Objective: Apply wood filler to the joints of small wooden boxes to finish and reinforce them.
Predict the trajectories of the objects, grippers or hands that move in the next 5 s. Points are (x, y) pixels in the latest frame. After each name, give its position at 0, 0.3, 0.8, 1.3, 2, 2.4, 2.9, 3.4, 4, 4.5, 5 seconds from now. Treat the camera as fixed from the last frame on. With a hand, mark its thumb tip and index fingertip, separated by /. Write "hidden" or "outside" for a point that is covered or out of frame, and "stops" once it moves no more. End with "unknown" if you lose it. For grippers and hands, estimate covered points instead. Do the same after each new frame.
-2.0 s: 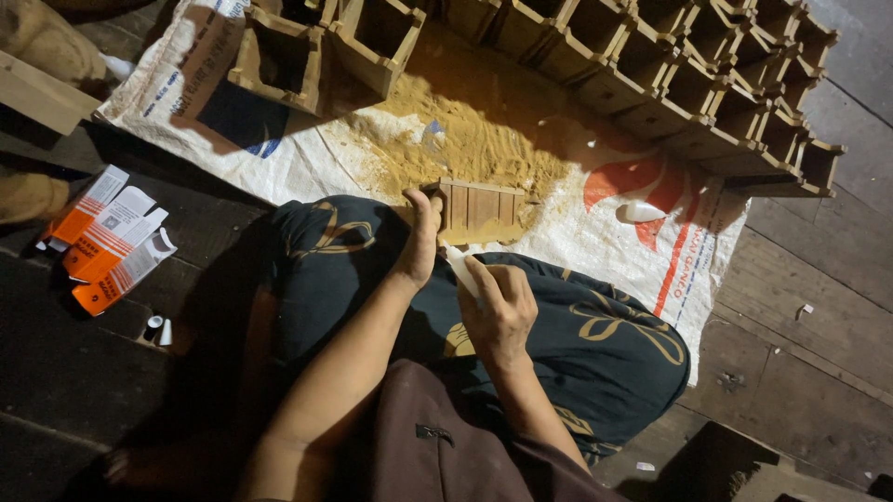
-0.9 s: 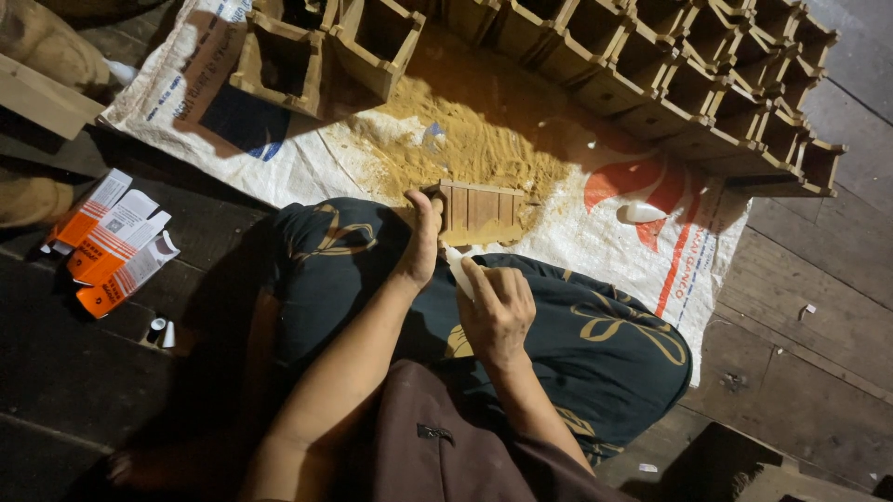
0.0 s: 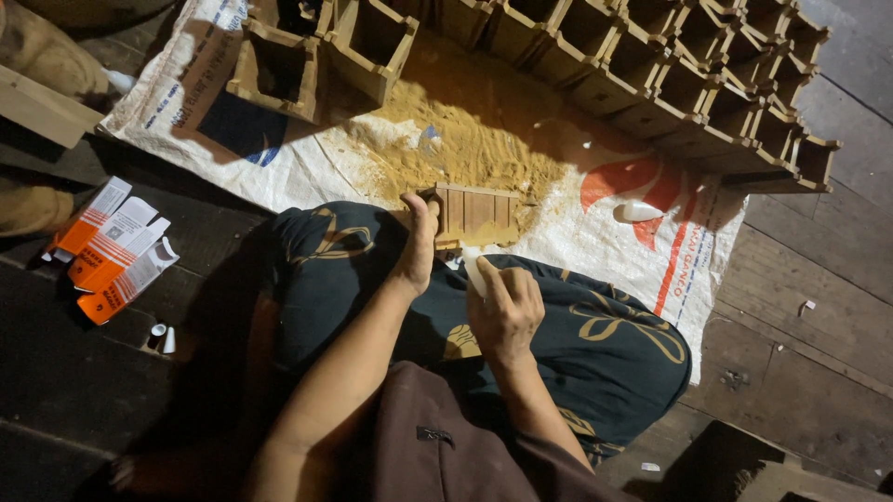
small grooved wooden box: (474, 218) (474, 217) (475, 219) (474, 219) (472, 220) (474, 220) (469, 220) (472, 217) (469, 214) (438, 143) (422, 201)
small white glue bottle: (476, 273) (484, 272) (496, 272) (505, 270) (520, 266) (528, 266) (551, 268) (537, 261) (559, 255) (644, 230) (607, 244)
left hand: (402, 202)/(431, 192) (402, 202)/(427, 192) (403, 200)/(425, 190) (402, 200)/(433, 194) (399, 202)/(431, 196) (422, 199)/(438, 195) (425, 201)/(441, 199) (412, 197)/(435, 195) (446, 193)/(434, 182) (445, 188)/(440, 173) (400, 185)/(397, 179)
right hand: (481, 274)/(479, 263) (487, 273)/(487, 261) (498, 272)/(499, 262) (506, 271)/(510, 260) (518, 268)/(523, 258) (527, 269)/(531, 259) (546, 265)/(554, 258) (535, 263)/(537, 254) (548, 258)/(561, 252) (625, 226)/(638, 229) (595, 255)/(612, 238)

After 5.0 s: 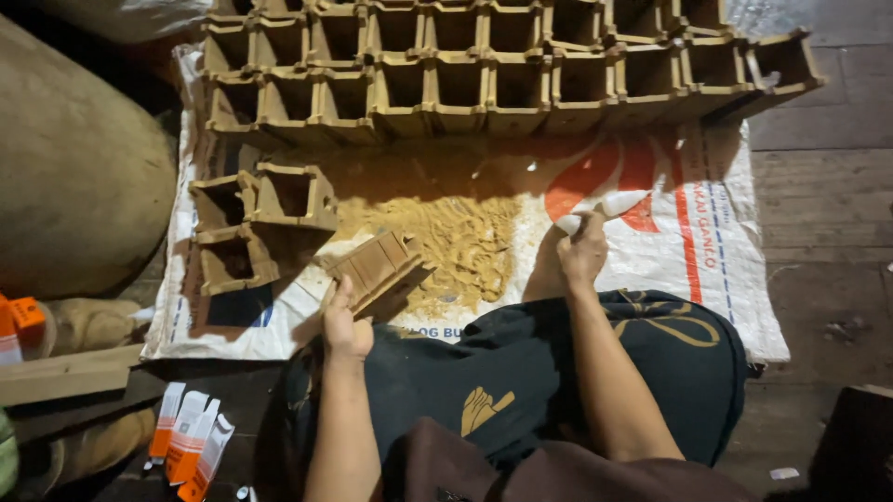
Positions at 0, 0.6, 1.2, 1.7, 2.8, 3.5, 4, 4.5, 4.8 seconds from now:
small grooved wooden box: (374, 271) (406, 283) (440, 282) (437, 282) (403, 282) (417, 275) (422, 275) (421, 272) (412, 275)
left hand: (344, 269)/(348, 262) (363, 273)/(386, 264) (353, 286)/(375, 318) (372, 292)/(393, 309) (366, 277)/(371, 279) (403, 290)/(395, 284) (410, 298)/(401, 284) (417, 288)/(409, 277) (404, 289)/(397, 284)
right hand: (572, 238)/(578, 215) (448, 286)/(446, 266) (474, 249)/(478, 271) (474, 247)/(478, 268) (445, 295)/(447, 286) (474, 256)/(474, 254) (461, 263)/(472, 245) (461, 263)/(471, 243) (474, 257)/(482, 260)

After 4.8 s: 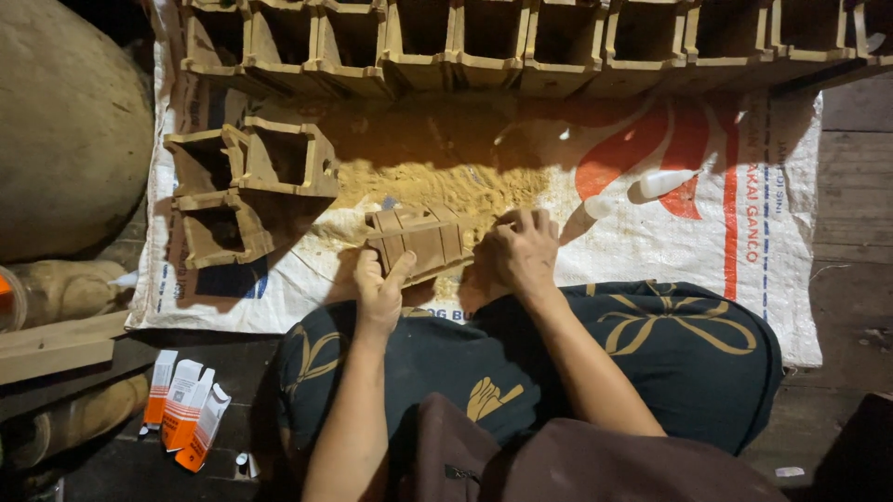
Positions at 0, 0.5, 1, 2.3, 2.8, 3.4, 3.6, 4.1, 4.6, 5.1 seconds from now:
small grooved wooden box: (417, 245) (435, 249) (438, 247) (441, 239) (449, 236) (448, 238) (446, 236) (450, 236) (435, 236) (434, 233)
left hand: (408, 261)/(400, 254) (427, 268)/(419, 256) (419, 268)/(412, 260) (430, 257)/(415, 252) (450, 256)/(437, 241) (448, 254)/(437, 238) (431, 251)/(417, 241) (441, 254)/(431, 249) (445, 249)/(434, 241) (438, 247)/(424, 239)
right hand: (488, 231)/(496, 235) (476, 244)/(495, 229) (484, 233)/(494, 222) (511, 232)/(512, 229) (473, 225)/(484, 212) (501, 196)/(501, 189) (516, 225)/(513, 215) (468, 210)/(471, 213) (429, 256)/(430, 219) (445, 255)/(447, 213)

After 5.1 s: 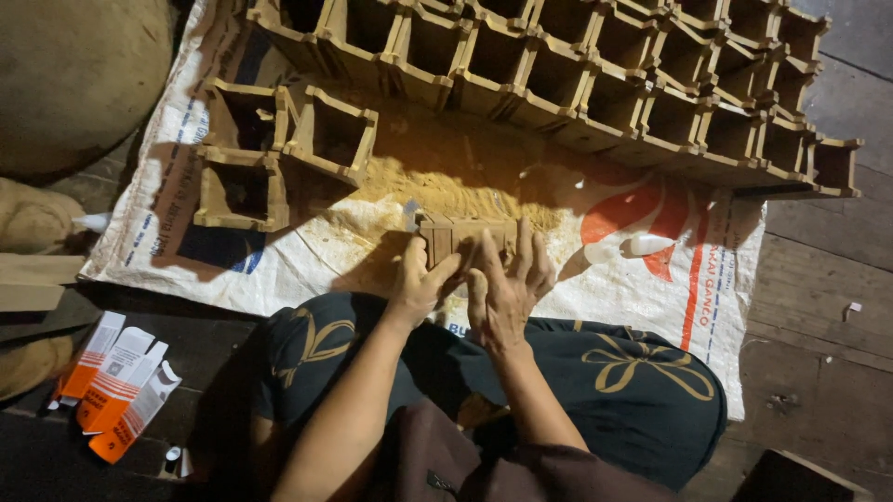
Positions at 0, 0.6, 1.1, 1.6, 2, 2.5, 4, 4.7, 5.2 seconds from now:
left hand: (463, 258)/(448, 248) (452, 262)/(439, 252) (445, 262)/(427, 247) (464, 272)/(456, 259) (463, 278)/(456, 246) (439, 236)/(459, 241) (440, 273)/(427, 256) (466, 281)/(460, 247) (463, 282)/(453, 249)
right hand: (472, 267)/(482, 228) (502, 253)/(498, 236) (498, 259)/(504, 260) (464, 230)/(468, 233) (443, 266)/(447, 228) (446, 275)/(436, 239) (475, 261)/(479, 238) (488, 235)/(492, 223) (503, 248)/(511, 238)

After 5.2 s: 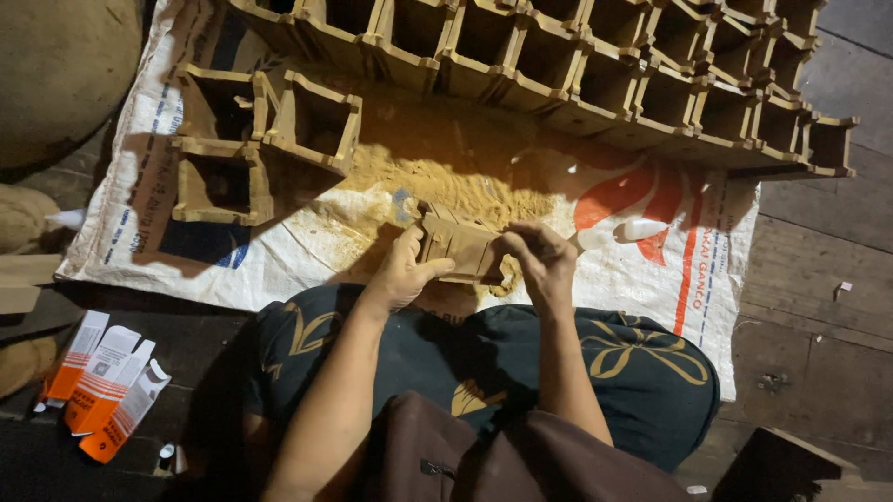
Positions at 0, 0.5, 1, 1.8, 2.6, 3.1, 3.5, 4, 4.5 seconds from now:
left hand: (458, 270)/(448, 237) (465, 274)/(450, 250) (452, 275)/(459, 242) (429, 266)/(417, 243) (448, 264)/(435, 252) (450, 265)/(443, 245) (448, 262)/(437, 251) (456, 266)/(450, 251) (468, 271)/(450, 266)
right hand: (499, 235)/(506, 224) (505, 219)/(502, 214) (476, 231)/(471, 210) (526, 219)/(523, 218) (501, 239)/(512, 231) (518, 224)/(523, 218) (513, 248)/(519, 249) (449, 241)/(451, 238) (454, 224)/(461, 225)

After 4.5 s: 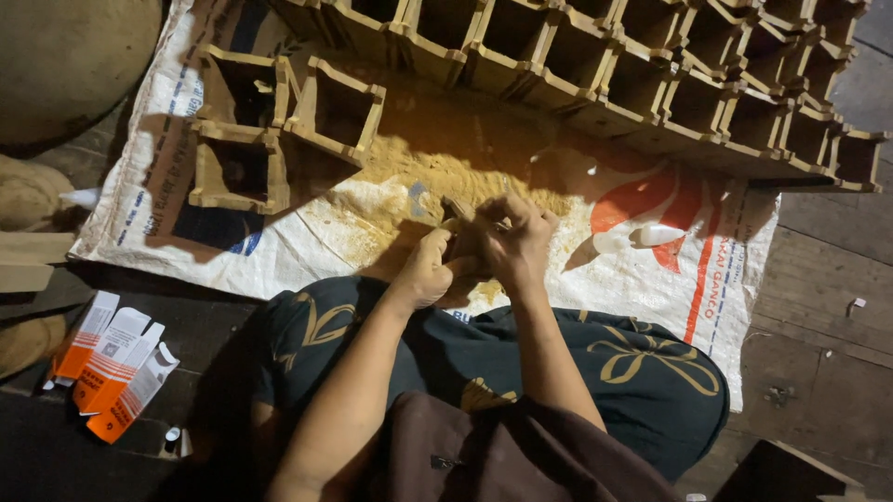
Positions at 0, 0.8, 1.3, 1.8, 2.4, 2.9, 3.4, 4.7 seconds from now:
left hand: (487, 260)/(469, 255) (466, 253)/(455, 243) (468, 259)/(465, 242) (479, 256)/(465, 249) (465, 254)/(452, 242) (476, 254)/(465, 236) (481, 257)/(475, 243) (458, 221)/(460, 206)
right hand: (474, 213)/(481, 214) (524, 248)/(533, 248) (478, 226)/(490, 224) (508, 200)/(508, 198) (545, 230)/(550, 231) (499, 227)/(516, 209) (489, 224)/(504, 208) (600, 241)/(617, 239)

